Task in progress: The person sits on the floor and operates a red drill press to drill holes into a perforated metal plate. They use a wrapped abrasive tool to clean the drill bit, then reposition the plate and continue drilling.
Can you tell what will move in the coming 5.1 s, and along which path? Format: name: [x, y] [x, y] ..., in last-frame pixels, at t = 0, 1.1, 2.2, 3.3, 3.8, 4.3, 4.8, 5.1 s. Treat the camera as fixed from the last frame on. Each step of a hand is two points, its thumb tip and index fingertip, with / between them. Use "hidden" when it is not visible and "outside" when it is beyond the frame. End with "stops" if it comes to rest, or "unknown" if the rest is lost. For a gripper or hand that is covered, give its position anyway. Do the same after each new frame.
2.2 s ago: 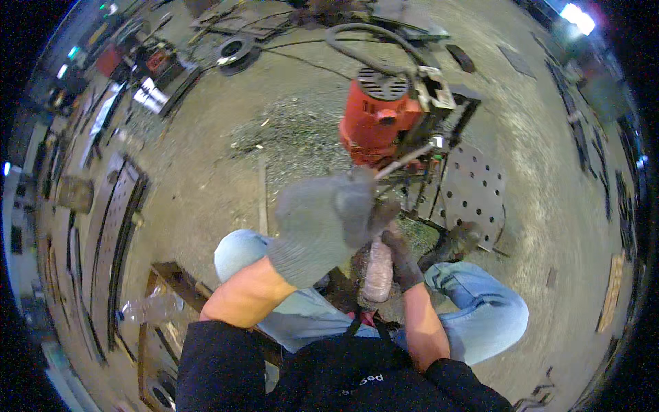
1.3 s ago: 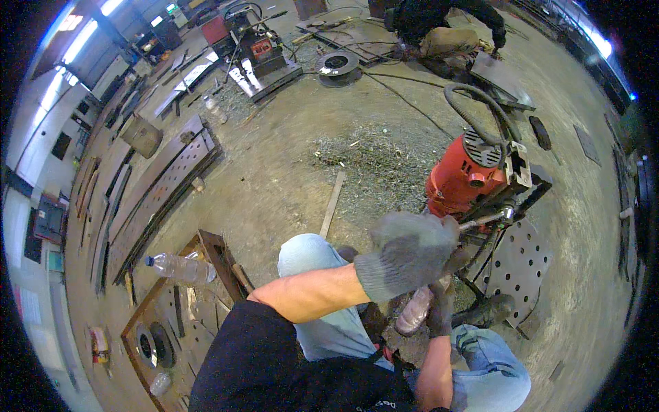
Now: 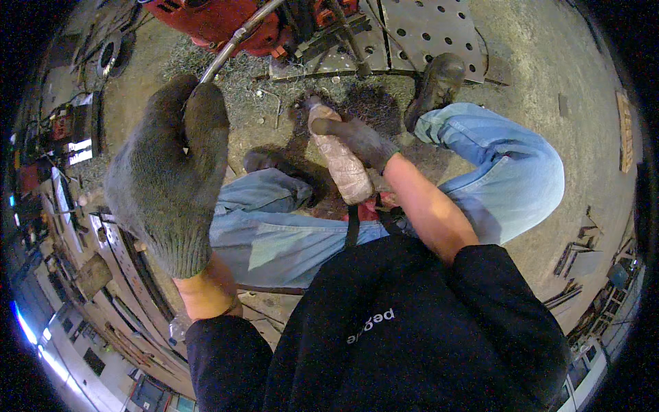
plastic bottle of coolant: [340, 154] [342, 157] [342, 155] [344, 154] [344, 153] [359, 155] [343, 153] [341, 158]
metal feed lever of the drill press: [237, 39] [232, 46] [229, 50] [235, 48] [230, 37] [237, 38] stops
left hand: [214, 91]/[186, 85] [213, 89]/[190, 88] [215, 91]/[192, 90] [224, 90]/[198, 91] [235, 97]/[206, 107] [244, 91]/[219, 107] [227, 95]/[206, 97] [213, 99]/[198, 95]
right hand: [315, 127]/[320, 123] [320, 127]/[328, 140] [319, 119]/[320, 138] [323, 121]/[325, 130] [335, 117]/[325, 118] [342, 114]/[333, 113] [326, 120]/[326, 126] [320, 129]/[326, 140]

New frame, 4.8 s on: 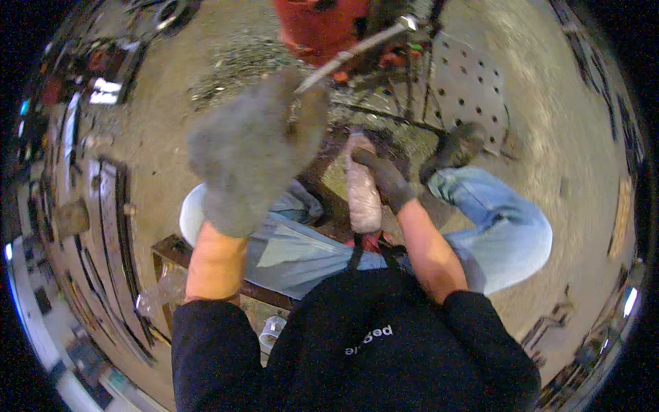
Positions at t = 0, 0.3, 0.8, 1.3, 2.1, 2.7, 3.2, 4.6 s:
metal feed lever of the drill press: [342, 59] [342, 60] [340, 61] [334, 62] [334, 64] [336, 64] [334, 64] [307, 75]
left hand: [314, 98]/[293, 91] [306, 96]/[289, 85] [311, 94]/[290, 83] [306, 95]/[286, 85] [305, 94]/[287, 86] [310, 95]/[291, 83] [308, 94]/[289, 84] [288, 91]/[274, 78]

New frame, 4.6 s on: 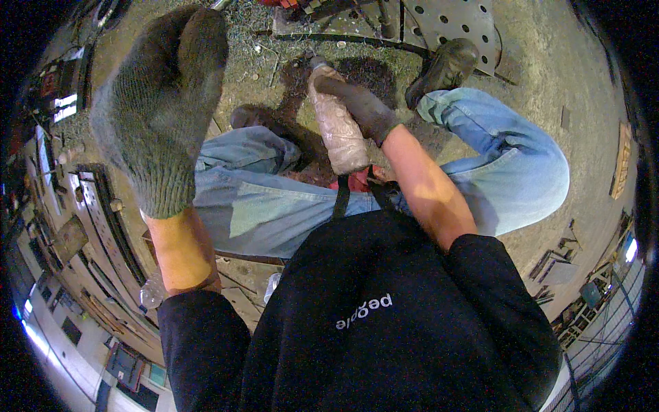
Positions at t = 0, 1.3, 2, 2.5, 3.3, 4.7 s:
metal feed lever of the drill press: [222, 4] outside outside outside outside outside
left hand: [199, 29]/[185, 22] [215, 26]/[191, 24] [216, 27]/[194, 25] [216, 26]/[197, 25] [213, 28]/[189, 22] [201, 33]/[185, 30]
right hand: [319, 82]/[316, 93] [318, 86]/[321, 98] [318, 82]/[320, 102] [321, 83]/[323, 99] [318, 82]/[319, 100] [317, 87]/[323, 105]

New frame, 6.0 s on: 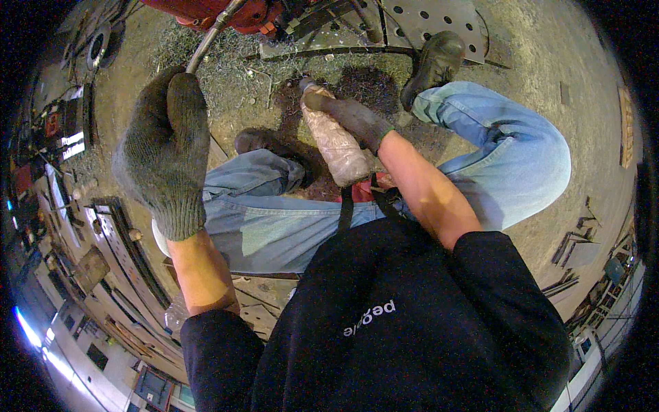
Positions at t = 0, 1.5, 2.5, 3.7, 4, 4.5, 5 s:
metal feed lever of the drill press: [214, 29] [205, 51] [212, 43] [214, 43] [215, 42] [215, 42] [216, 30]
left hand: [187, 79]/[175, 73] [187, 76]/[179, 75] [193, 75]/[179, 72] [195, 76]/[182, 75] [197, 75]/[180, 74] [200, 75]/[185, 77] [198, 82]/[189, 95]

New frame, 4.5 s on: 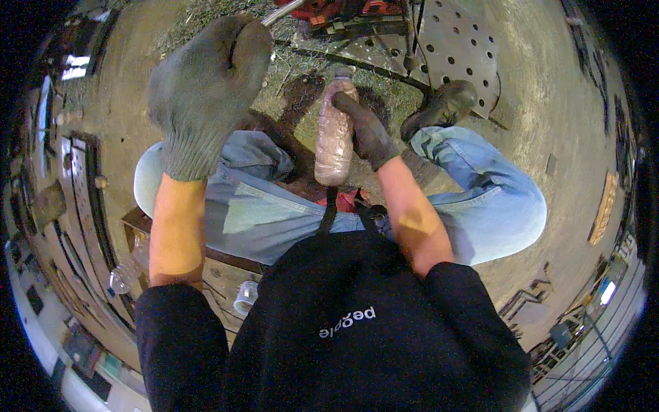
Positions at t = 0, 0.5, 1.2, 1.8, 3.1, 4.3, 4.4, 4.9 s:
left hand: [262, 30]/[240, 27] [253, 37]/[231, 48] [257, 37]/[235, 67] [256, 41]/[236, 62] [252, 44]/[243, 63] [261, 43]/[239, 70] stops
right hand: [336, 99]/[328, 105] [332, 97]/[319, 108] [328, 97]/[323, 116] [318, 109]/[314, 114] [328, 102]/[319, 110] [330, 101]/[327, 121] [329, 102]/[328, 122] [330, 100]/[324, 115]

